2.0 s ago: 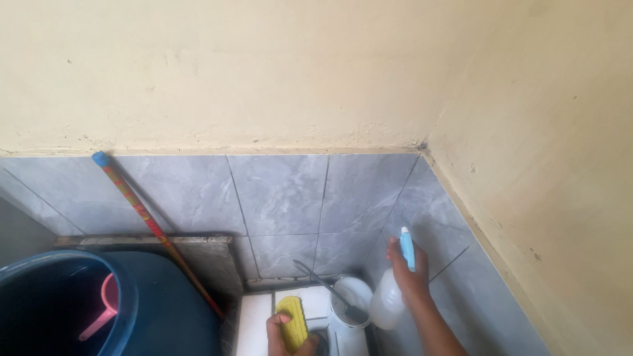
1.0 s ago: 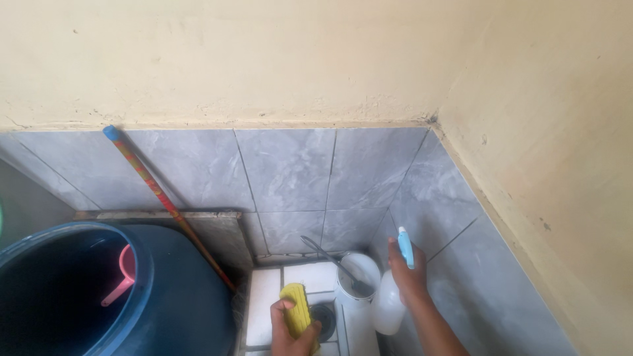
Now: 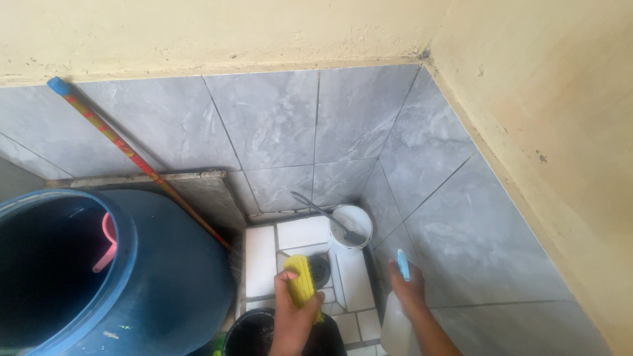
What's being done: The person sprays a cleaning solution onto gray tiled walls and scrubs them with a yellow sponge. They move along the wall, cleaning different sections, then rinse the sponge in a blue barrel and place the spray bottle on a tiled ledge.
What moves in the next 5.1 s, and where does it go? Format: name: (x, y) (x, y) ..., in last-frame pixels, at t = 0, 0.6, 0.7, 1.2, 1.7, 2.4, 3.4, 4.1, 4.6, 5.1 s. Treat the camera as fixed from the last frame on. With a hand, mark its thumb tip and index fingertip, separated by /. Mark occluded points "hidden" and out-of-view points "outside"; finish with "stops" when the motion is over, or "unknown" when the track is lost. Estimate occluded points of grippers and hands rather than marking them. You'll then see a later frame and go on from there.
translucent spray bottle with blue nozzle: (398, 313) (400, 333) (404, 338) (401, 341) (392, 291) (387, 234) (372, 249) (347, 248) (339, 249) (336, 257)
yellow scrub brush: (302, 285) (308, 286) (309, 287) (306, 289) (298, 297) (292, 288) (288, 294) (280, 297) (277, 299) (274, 303)
left hand: (321, 295)/(297, 274) (326, 294)/(303, 277) (328, 297)/(305, 276) (324, 300)/(303, 279) (317, 308)/(295, 285) (313, 301)/(290, 278) (309, 304)/(283, 280) (303, 305)/(277, 285) (302, 309)/(273, 288) (297, 310)/(269, 289)
right hand: (391, 261)/(393, 273) (395, 285)/(396, 297) (398, 288)/(398, 298) (397, 293)/(396, 305) (389, 241)/(388, 254) (385, 175)/(383, 189) (358, 191)/(360, 207) (329, 202)/(334, 208) (315, 203)/(322, 211) (302, 208)/(311, 220)

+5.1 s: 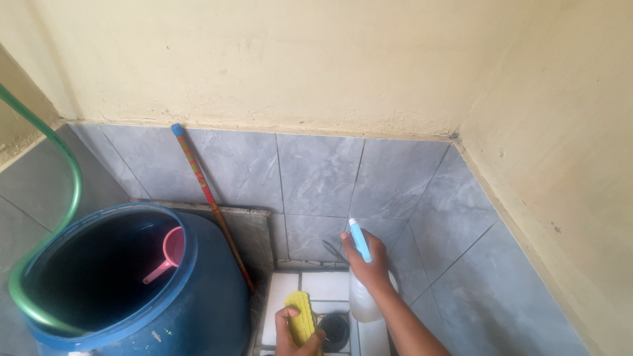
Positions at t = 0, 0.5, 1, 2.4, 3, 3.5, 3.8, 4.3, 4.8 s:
translucent spray bottle with blue nozzle: (364, 282) (372, 292) (388, 304) (400, 324) (400, 333) (391, 327) (382, 326) (374, 318) (368, 322)
left hand: (321, 329)/(298, 307) (321, 334)/(300, 311) (327, 335)/(306, 312) (328, 338)/(307, 313) (327, 337)/(306, 314) (322, 333)/(301, 311) (320, 334)/(298, 316) stops
right hand: (343, 236)/(347, 248) (357, 242)/(358, 256) (384, 251)/(382, 263) (398, 276)/(394, 279) (390, 281)/(388, 289) (377, 275)/(378, 286) (368, 275)/(373, 278) (353, 269)/(355, 280) (348, 273)/(351, 286)

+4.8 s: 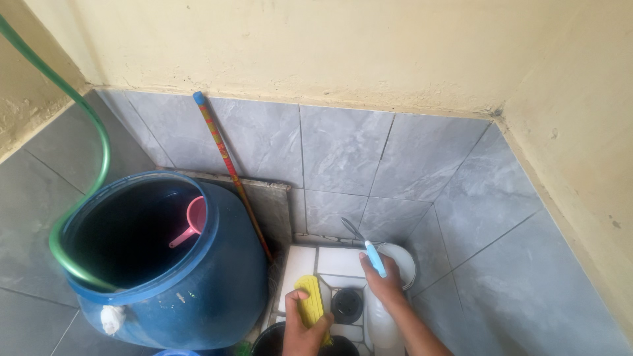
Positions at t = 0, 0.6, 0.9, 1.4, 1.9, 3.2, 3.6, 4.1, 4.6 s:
translucent spray bottle with blue nozzle: (380, 305) (357, 279) (325, 251) (309, 234) (308, 239) (325, 254) (329, 269) (304, 284) (214, 280)
yellow scrub brush: (312, 306) (305, 308) (297, 300) (279, 296) (278, 296) (279, 304) (279, 319) (250, 320) (168, 330)
left hand: (330, 317)/(309, 297) (324, 319)/(302, 296) (316, 312)/(294, 290) (298, 307)/(275, 290) (296, 306)/(272, 291) (300, 314)/(275, 298) (301, 330)/(274, 310) (273, 331)/(245, 311) (194, 341)/(165, 321)
right hand: (362, 255)/(364, 267) (334, 230)/(337, 242) (306, 206)/(311, 217) (286, 187)/(293, 202) (275, 190)/(286, 206) (300, 201)/(306, 218) (302, 213)/(309, 230) (271, 228)/(280, 242) (181, 225)/(193, 238)

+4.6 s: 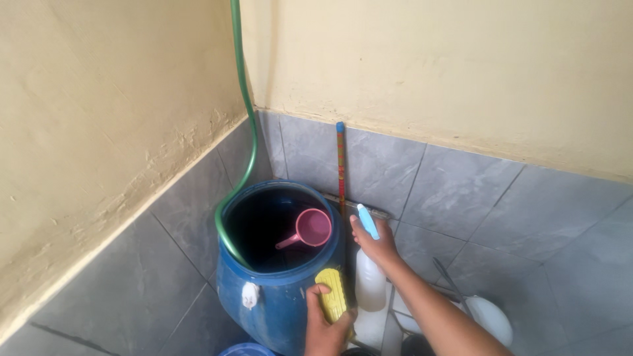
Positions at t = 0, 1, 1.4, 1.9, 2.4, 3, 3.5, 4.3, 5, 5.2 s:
translucent spray bottle with blue nozzle: (370, 268) (328, 228) (326, 210) (314, 200) (331, 204) (341, 210) (310, 197) (305, 208) (294, 208) (288, 210)
yellow scrub brush: (333, 299) (294, 277) (286, 266) (278, 257) (280, 254) (280, 254) (272, 256) (258, 261) (255, 262) (254, 264)
left hand: (354, 313)/(330, 291) (311, 291)/(290, 269) (305, 277)/(282, 257) (297, 264)/(272, 247) (299, 263)/(275, 245) (300, 263)/(275, 244) (293, 262)/(266, 246) (280, 265)/(253, 250) (277, 267)/(248, 252) (275, 267)/(246, 253)
right hand: (352, 217)/(354, 230) (314, 178)/(320, 187) (307, 166)/(313, 177) (291, 158)/(297, 172) (304, 164)/(312, 177) (313, 172)/(320, 180) (279, 158)/(284, 168) (274, 168)/(281, 178) (261, 168)/(270, 180) (253, 173)/(259, 182)

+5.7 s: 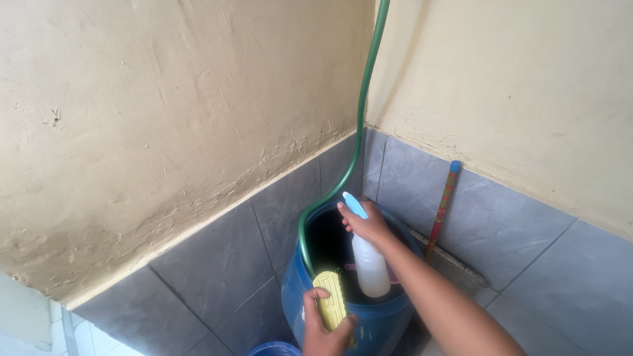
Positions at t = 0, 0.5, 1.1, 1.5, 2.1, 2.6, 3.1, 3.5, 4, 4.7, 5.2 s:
translucent spray bottle with blue nozzle: (368, 255) (353, 268) (341, 287) (332, 298) (319, 326) (302, 347) outside outside outside outside outside
yellow scrub brush: (331, 304) (325, 312) (313, 324) (311, 333) outside outside outside outside outside outside outside
left hand: (354, 317)/(326, 291) (347, 325)/(320, 302) (337, 339)/(308, 313) (335, 347)/(305, 325) outside/(296, 348) outside outside outside outside outside outside
right hand: (340, 204)/(343, 216) (320, 218)/(324, 229) (299, 240)/(307, 253) (289, 252)/(298, 266) (266, 291)/(276, 296) (244, 316)/(256, 323) outside outside outside (282, 342)/(288, 354) (285, 347)/(290, 355)

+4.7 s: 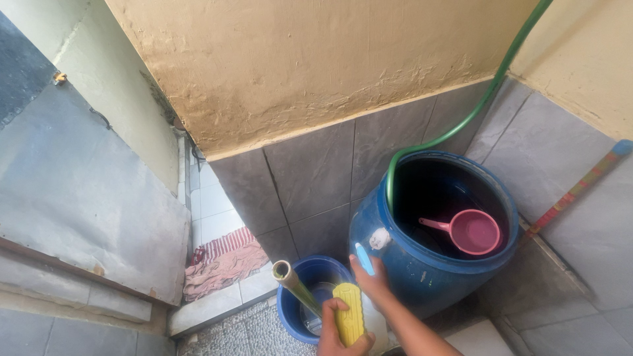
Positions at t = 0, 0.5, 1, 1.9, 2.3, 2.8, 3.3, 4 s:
yellow scrub brush: (349, 314) (351, 303) (352, 298) (351, 293) (351, 292) (353, 292) (350, 292) (355, 298)
left hand: (369, 333)/(346, 307) (371, 322)/(347, 296) (371, 317)/(348, 293) (369, 309)/(346, 287) (369, 307)/(346, 285) (371, 308)/(348, 286) (370, 306)/(346, 285) (375, 316)/(351, 292)
right hand: (352, 256)/(354, 269) (353, 262)/(354, 271) (341, 259)/(346, 271) (347, 253)/(351, 259) (355, 256)/(361, 260) (346, 264)/(349, 273) (334, 265)/(337, 271) (352, 272)/(353, 277)

